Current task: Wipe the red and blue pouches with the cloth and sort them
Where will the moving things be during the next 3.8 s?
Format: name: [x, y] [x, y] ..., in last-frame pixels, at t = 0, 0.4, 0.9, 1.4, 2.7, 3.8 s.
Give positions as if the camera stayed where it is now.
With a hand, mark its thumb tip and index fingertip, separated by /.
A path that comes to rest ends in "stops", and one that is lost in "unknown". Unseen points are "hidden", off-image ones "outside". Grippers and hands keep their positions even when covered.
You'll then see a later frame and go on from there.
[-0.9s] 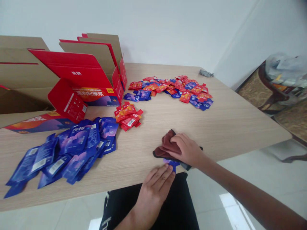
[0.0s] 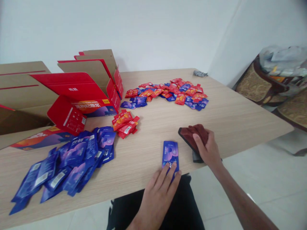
dark red-brown cloth: [194, 139] [195, 138] [196, 139] [197, 139] [155, 150] [172, 129]
blue pouch: [171, 158] [168, 157] [163, 153] [159, 153] [158, 165] [156, 156]
left hand: [174, 186]/[180, 173] [158, 174]/[165, 166] [155, 145]/[158, 140] [170, 177]/[170, 166] [161, 188]/[167, 178] [164, 188]/[168, 176]
right hand: [195, 135]/[201, 130] [197, 135]/[203, 130] [199, 134]/[204, 130] [197, 135]/[204, 132] [154, 155]/[155, 146] [169, 129]/[176, 121]

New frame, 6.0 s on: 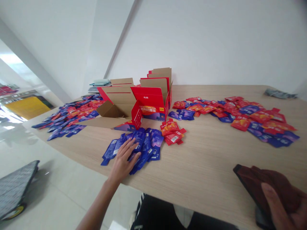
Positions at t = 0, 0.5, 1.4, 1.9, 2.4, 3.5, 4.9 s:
dark red-brown cloth: hidden [263, 191] hidden hidden [280, 196] [221, 191] [221, 177]
blue pouch: [186, 114] [186, 114] [186, 114] [191, 112] [225, 137] [232, 176] [219, 196]
left hand: [138, 154]/[138, 145] [142, 160]/[145, 153] [204, 122]/[203, 116] [194, 116]/[191, 112] [217, 142]/[226, 136] [219, 225]/[228, 219] [219, 223]/[228, 219]

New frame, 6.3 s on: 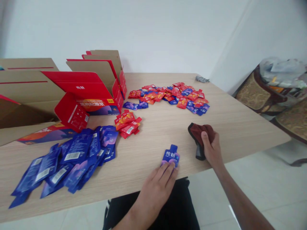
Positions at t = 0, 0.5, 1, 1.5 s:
dark red-brown cloth: [201, 137] [204, 136] [196, 140] [175, 144]
blue pouch: [170, 159] [164, 156] [168, 159] [165, 161]
left hand: [172, 183]/[178, 171] [158, 164]/[157, 153] [165, 185]/[167, 173] [163, 185]/[168, 178]
right hand: [204, 133]/[207, 131] [208, 133]/[211, 130] [197, 138]/[203, 133] [174, 146]/[176, 139]

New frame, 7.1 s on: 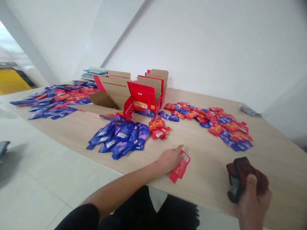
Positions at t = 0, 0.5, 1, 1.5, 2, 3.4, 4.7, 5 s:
dark red-brown cloth: hidden hidden [220, 170] [192, 150] [187, 150] [189, 148] [218, 160] [218, 161]
left hand: [182, 155]/[182, 146] [175, 202]/[179, 184] [171, 198]/[176, 187] [170, 194]/[175, 187] [171, 194]/[176, 188] [170, 192]/[175, 186] [168, 155]/[170, 154] [185, 181]/[188, 167]

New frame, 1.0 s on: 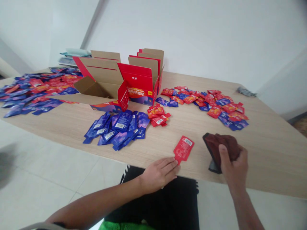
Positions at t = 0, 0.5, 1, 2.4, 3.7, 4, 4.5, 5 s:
dark red-brown cloth: [221, 149] [193, 133] [188, 134] [190, 132] [218, 140] [218, 141] [206, 140] [180, 135]
left hand: [176, 178]/[180, 169] [176, 175]/[180, 168] [176, 175]/[180, 169] [176, 173]/[180, 168] [170, 141]/[172, 139] [188, 162]/[191, 150] [179, 173]/[183, 164] [176, 173]/[181, 168]
right hand: [219, 147]/[230, 145] [194, 134]/[197, 128] [188, 134]/[190, 129] [189, 133]/[191, 128] [223, 138]/[231, 139] [222, 138]/[230, 138] [207, 139]/[215, 135] [180, 135]/[181, 129]

